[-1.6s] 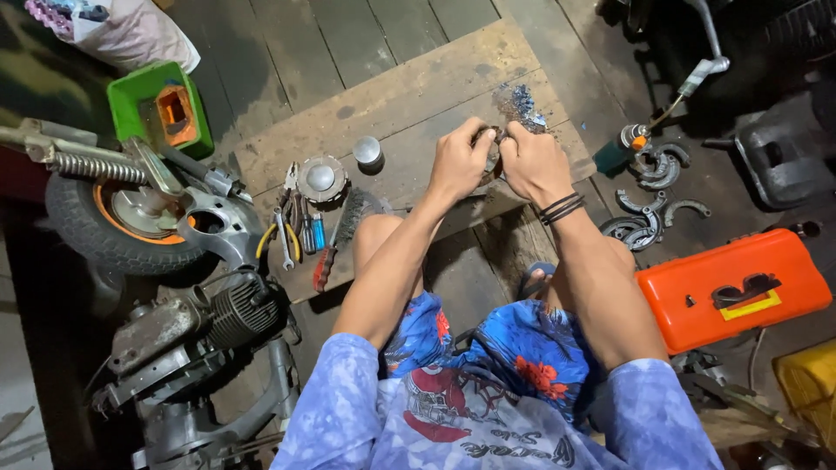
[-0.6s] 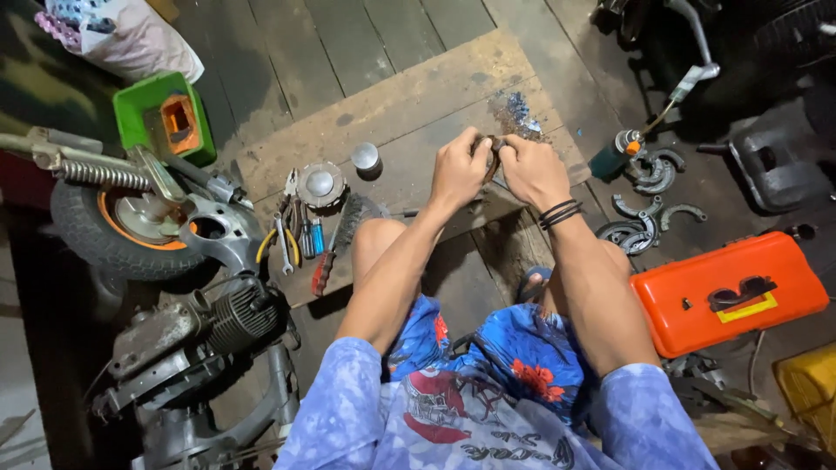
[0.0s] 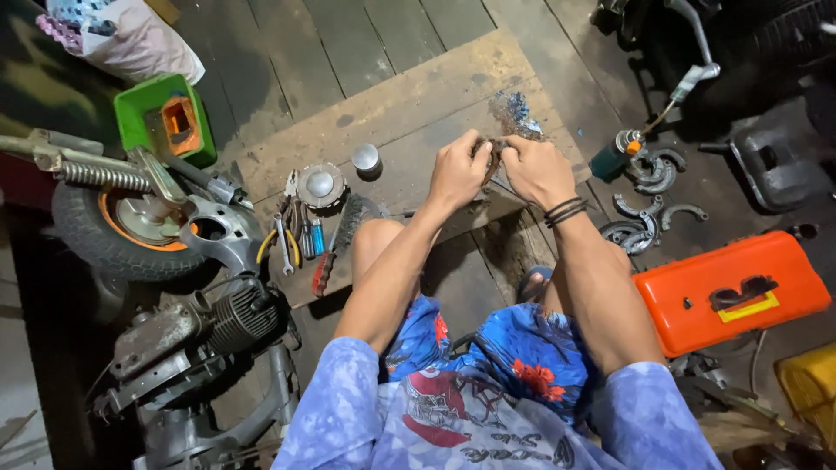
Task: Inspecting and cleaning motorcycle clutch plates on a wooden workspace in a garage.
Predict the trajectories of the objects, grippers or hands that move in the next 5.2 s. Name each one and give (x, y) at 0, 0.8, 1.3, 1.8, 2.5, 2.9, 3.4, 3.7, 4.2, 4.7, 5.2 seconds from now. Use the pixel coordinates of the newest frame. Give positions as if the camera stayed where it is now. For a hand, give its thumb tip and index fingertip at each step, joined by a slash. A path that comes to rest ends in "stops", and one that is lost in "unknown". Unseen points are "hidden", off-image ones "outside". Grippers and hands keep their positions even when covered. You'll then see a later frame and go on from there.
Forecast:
rusty brown clutch plate ring: (489, 161) (489, 160) (487, 160) (493, 150) (533, 133) (520, 144) (515, 126) (512, 115) (471, 138) (463, 134) (458, 132)
dark flat metal file: hidden hidden hidden (532, 136) (571, 135) (554, 141) (551, 150) (550, 156) (518, 139) (505, 151) (501, 157)
left hand: (487, 145)/(479, 158) (487, 143)/(484, 154) (483, 144)/(481, 153) (475, 131)/(476, 114) (472, 225)/(547, 134) (538, 226)/(599, 171) (616, 139)/(641, 119) (492, 124)/(479, 109) (455, 112)/(461, 118) (450, 112)/(460, 108) (437, 103)/(444, 109)
right hand: (509, 149)/(499, 141) (502, 150)/(496, 143) (497, 149)/(489, 140) (511, 145)/(521, 153) (557, 138)/(577, 154) (536, 140)/(558, 155) (569, 135)/(573, 143) (544, 120)/(550, 132) (515, 145)/(509, 130) (501, 158)/(501, 144) (507, 157)/(500, 139)

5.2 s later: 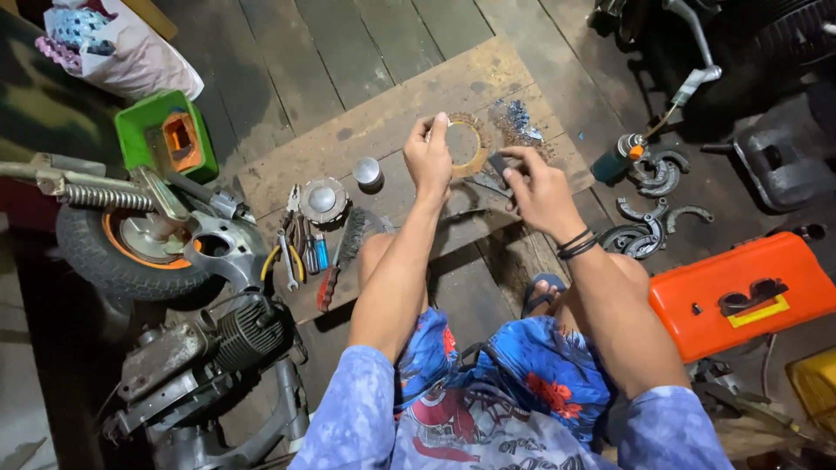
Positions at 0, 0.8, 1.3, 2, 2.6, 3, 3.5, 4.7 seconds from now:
dark flat metal file: (504, 170) (498, 162) (489, 166) (486, 170) (489, 159) (485, 168) (491, 159) (493, 160)
right hand: (511, 170)/(503, 151) (504, 172)/(497, 161) (491, 178)/(483, 166) (489, 182)/(484, 177) (495, 169)/(488, 155) (491, 179)/(494, 179) (493, 169)/(490, 162) (497, 169)/(494, 165)

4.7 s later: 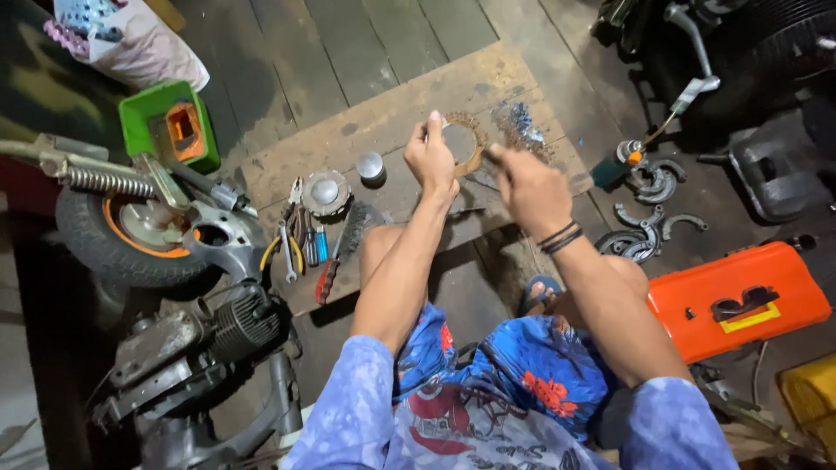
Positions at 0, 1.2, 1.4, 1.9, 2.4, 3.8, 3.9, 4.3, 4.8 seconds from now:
rusty brown clutch plate ring: (458, 144) (504, 130) (501, 130) (470, 124) (482, 135) (411, 176) (410, 179) (410, 190) (407, 192)
dark flat metal file: (495, 158) (543, 147) (542, 151) (520, 143) (528, 147) (450, 171) (446, 172) (425, 179) (420, 180)
left hand: (433, 118)/(444, 129) (465, 138)/(465, 133) (463, 137)/(465, 137) (453, 125)/(461, 130) (465, 128)/(473, 122) (349, 251)/(332, 232) (347, 250)/(331, 232) (341, 255)/(327, 239) (344, 257)/(329, 242)
right hand: (498, 167)/(496, 163) (534, 132)/(543, 126) (531, 134)/(540, 128) (520, 153)/(518, 136) (511, 145)/(515, 148) (429, 167)/(438, 172) (425, 170)/(436, 175) (420, 187)/(425, 178) (415, 189)/(416, 177)

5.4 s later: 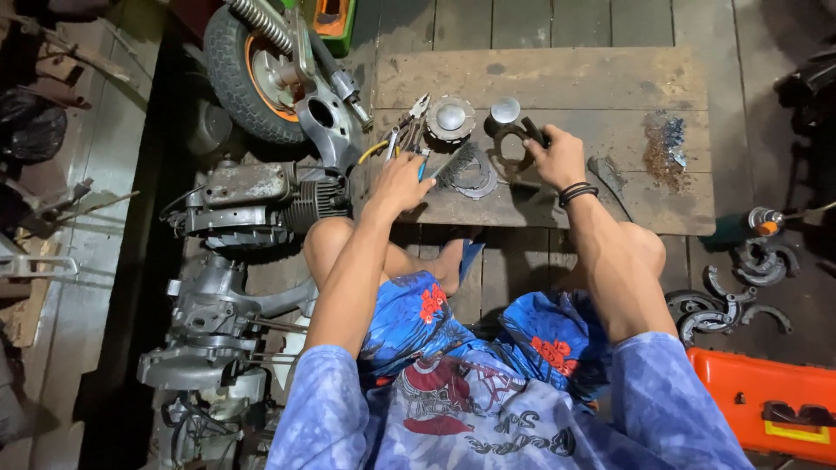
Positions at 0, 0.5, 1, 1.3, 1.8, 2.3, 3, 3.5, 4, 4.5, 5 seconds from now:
rusty brown clutch plate ring: (513, 148) (568, 102) (674, 119) (694, 129) (660, 127) (671, 119) (639, 125) (637, 122) (642, 127) (637, 133) (633, 131)
dark flat metal file: (541, 140) (625, 123) (716, 137) (736, 159) (721, 140) (691, 157) (664, 147) (660, 136) (661, 136) (668, 134) (660, 144)
left hand: (433, 180)/(423, 159) (556, 90)/(548, 75) (685, 88)/(679, 88) (707, 98)/(698, 105) (666, 94)/(664, 101) (684, 85)/(679, 95) (643, 89)/(644, 103) (644, 96)/(647, 101) (653, 105)/(654, 107) (659, 107)/(656, 110) (649, 100)/(646, 105)
right hand: (528, 143)/(536, 137) (605, 96)/(606, 104) (691, 112)/(710, 125) (733, 123)/(725, 129) (730, 131)/(713, 137) (701, 146)/(696, 131) (675, 138)/(668, 125) (670, 137)/(660, 122) (665, 134)/(658, 125) (672, 131)/(665, 140) (663, 133)/(657, 124)

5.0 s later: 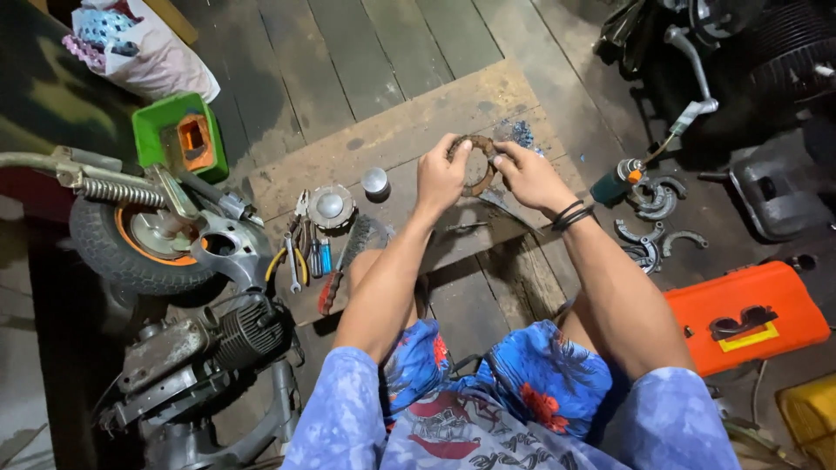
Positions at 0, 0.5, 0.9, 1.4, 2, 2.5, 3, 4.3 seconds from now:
left hand: (466, 142)/(469, 143) (477, 150)/(477, 153) (476, 152)/(473, 160) (481, 156)/(477, 162) (477, 148)/(477, 152) (474, 143)/(477, 144) (467, 137)/(470, 146) (479, 149)/(476, 160)
right hand: (497, 157)/(492, 149) (498, 157)/(496, 159) (496, 155)/(504, 169) (496, 162)/(504, 173) (503, 157)/(515, 153) (500, 155)/(496, 143) (498, 156)/(489, 142) (498, 166)/(499, 161)

